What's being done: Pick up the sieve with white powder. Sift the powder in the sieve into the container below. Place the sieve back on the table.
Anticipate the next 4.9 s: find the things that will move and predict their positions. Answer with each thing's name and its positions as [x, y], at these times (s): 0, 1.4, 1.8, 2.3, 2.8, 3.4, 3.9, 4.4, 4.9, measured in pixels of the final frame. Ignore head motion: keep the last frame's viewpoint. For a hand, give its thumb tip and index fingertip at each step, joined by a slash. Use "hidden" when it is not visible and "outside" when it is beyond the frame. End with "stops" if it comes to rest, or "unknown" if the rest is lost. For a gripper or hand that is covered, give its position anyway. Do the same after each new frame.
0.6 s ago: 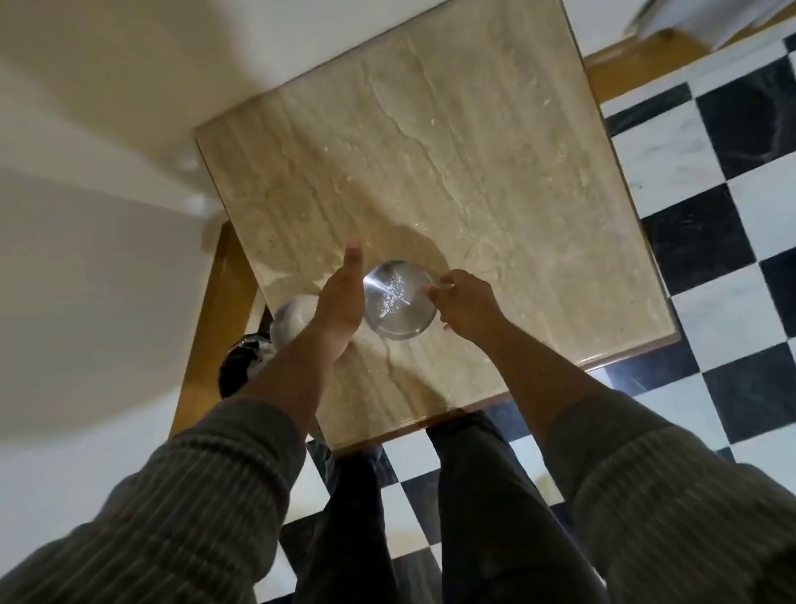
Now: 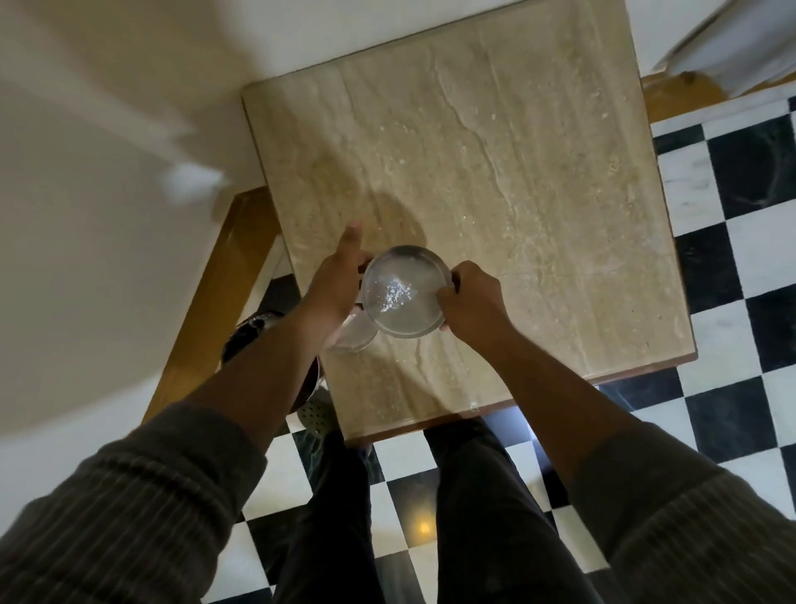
round steel ashtray-like dish: [407, 291] [240, 376] [254, 356] [253, 358] [260, 361] [267, 359] [250, 366] [255, 366] [254, 344]
left hand: [353, 220]/[389, 259] [225, 404]/[246, 345] [252, 403]/[221, 324] [257, 399]/[211, 325] [261, 403]/[220, 337] [265, 395]/[229, 338] [235, 371]/[235, 349] [190, 362]/[213, 357] [190, 337]/[204, 331]
right hand: [449, 294]/[448, 292] [260, 388]/[235, 371] [223, 401]/[213, 332] [246, 442]/[229, 362] [269, 448]/[239, 378] [267, 406]/[229, 370] [255, 368]/[241, 349] [271, 360]/[276, 372] [278, 340]/[285, 347]

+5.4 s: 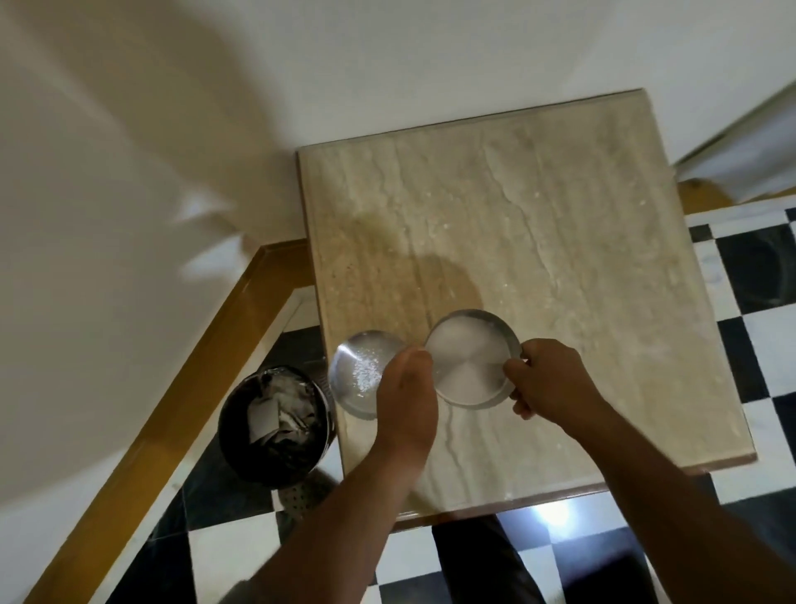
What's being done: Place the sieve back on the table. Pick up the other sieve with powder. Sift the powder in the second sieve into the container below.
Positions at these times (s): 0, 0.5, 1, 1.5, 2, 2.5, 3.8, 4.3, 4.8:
round steel ashtray-like dish: [369, 374] [369, 374] [378, 373] [376, 370] [284, 409] [248, 427] [276, 405] [280, 415] [279, 424]
left hand: [426, 356]/[446, 366] [458, 354]/[482, 353] [367, 342]/[389, 344] [340, 365]/[347, 364] [217, 406]/[241, 407] [166, 411]/[199, 421] [270, 455]/[228, 379] [270, 463]/[232, 388] [274, 476]/[237, 396]
right hand: [516, 366]/[514, 376] [521, 361]/[517, 363] [473, 362]/[468, 368] [403, 370]/[409, 362] [308, 419]/[308, 387] [257, 453]/[249, 416] [244, 507]/[238, 412] [258, 531]/[248, 434] [282, 524]/[257, 441]

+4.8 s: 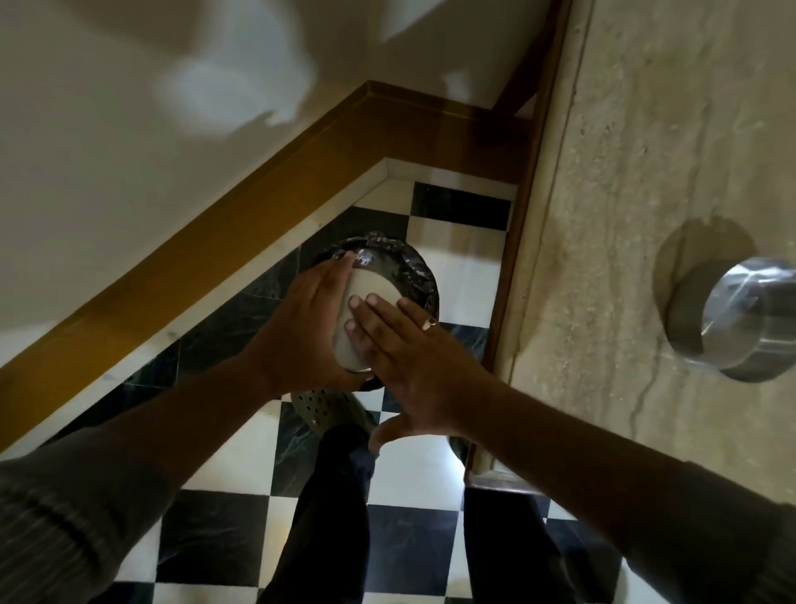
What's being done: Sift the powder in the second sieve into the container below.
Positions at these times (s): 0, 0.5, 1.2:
round steel ashtray-like dish: [369, 311] [365, 293] [466, 285]
left hand: [376, 375]/[350, 254] [358, 273]/[337, 244] [411, 217]/[426, 233]
right hand: [374, 436]/[360, 323] [386, 319]/[385, 285] [519, 294]/[500, 294]

